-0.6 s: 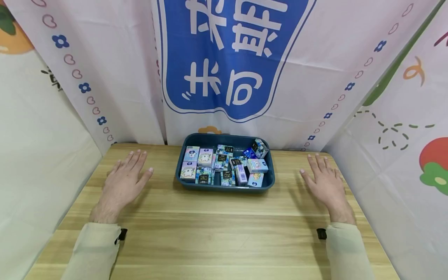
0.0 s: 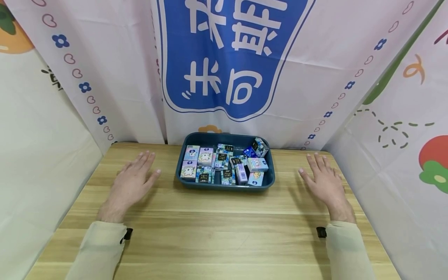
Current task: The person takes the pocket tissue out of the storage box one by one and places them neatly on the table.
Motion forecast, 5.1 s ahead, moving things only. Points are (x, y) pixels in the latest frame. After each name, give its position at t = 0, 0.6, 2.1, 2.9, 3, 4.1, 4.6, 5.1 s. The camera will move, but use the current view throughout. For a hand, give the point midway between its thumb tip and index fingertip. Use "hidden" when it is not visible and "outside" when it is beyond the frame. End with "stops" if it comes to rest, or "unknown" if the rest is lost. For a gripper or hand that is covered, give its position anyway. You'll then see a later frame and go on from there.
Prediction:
dark teal storage box: (225, 162) (225, 162) (203, 163) (187, 163) stops
light blue tissue pack: (258, 164) (258, 164) (238, 165) (224, 165) stops
teal floral tissue pack with black label: (260, 147) (260, 147) (240, 147) (227, 146) stops
purple tissue pack: (241, 173) (241, 173) (220, 175) (205, 175) stops
light blue tissue pack: (255, 179) (255, 179) (235, 180) (221, 179) stops
left hand: (151, 162) (167, 167) (152, 156) (136, 156) stops

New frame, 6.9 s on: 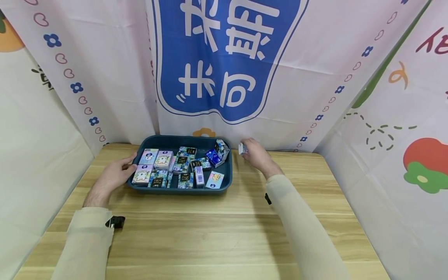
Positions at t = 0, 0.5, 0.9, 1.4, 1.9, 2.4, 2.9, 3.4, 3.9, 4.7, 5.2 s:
teal floral tissue pack with black label: (221, 149) (221, 149) (221, 149) (221, 149) (221, 149) (220, 147) (219, 147) (218, 147) (215, 146) (231, 144) (246, 144)
right hand: (235, 147) (234, 153) (234, 154) (231, 147) (221, 145) (212, 146) (212, 148) (210, 147) (210, 147) (227, 142) (243, 143)

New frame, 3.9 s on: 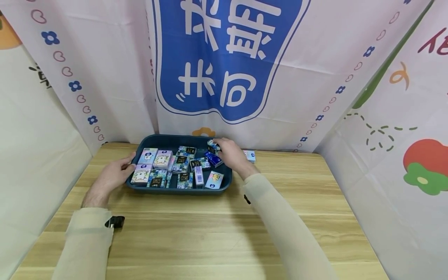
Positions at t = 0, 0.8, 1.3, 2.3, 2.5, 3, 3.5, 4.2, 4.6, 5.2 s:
teal floral tissue pack with black label: (215, 146) (231, 144) (247, 144) (267, 152) (266, 152) (264, 152) (264, 154) stops
right hand: (210, 146) (227, 142) (243, 143) (263, 150) (263, 151) (261, 152) (259, 154) (258, 159) stops

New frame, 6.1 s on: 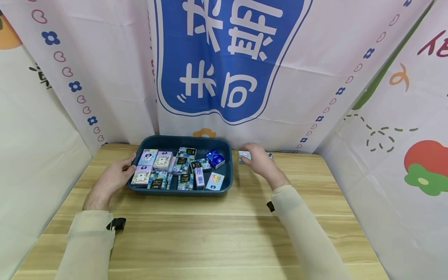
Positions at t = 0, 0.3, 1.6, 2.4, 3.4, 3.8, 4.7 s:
purple tissue pack: (199, 178) (199, 178) (199, 176) (199, 175) (228, 154) (248, 149) (275, 151)
right hand: (233, 153) (221, 155) (188, 173) (192, 170) (222, 148) (242, 145) (270, 147)

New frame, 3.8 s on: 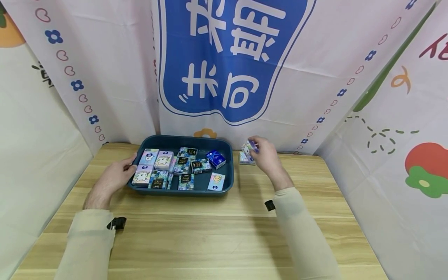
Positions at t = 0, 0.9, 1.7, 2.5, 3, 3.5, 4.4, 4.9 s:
purple tissue pack: (249, 149) (276, 152) (284, 156) (282, 160) stops
right hand: (243, 145) (271, 148) (279, 153) (276, 158) (276, 157) (274, 158) (252, 146) (235, 149)

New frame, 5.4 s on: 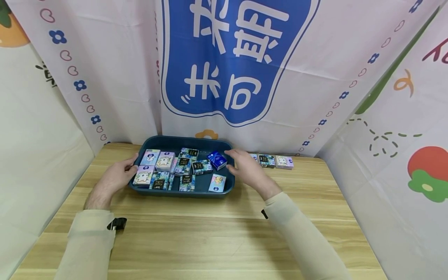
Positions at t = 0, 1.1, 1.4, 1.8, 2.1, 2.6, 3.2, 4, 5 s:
light blue tissue pack: (217, 184) (216, 185) (214, 186) (213, 186) (213, 185) (213, 178) (224, 161) (253, 148) (284, 150)
right hand: (219, 159) (207, 186) (206, 187) (204, 188) (203, 187) (203, 178) (215, 160) (244, 145) (275, 148)

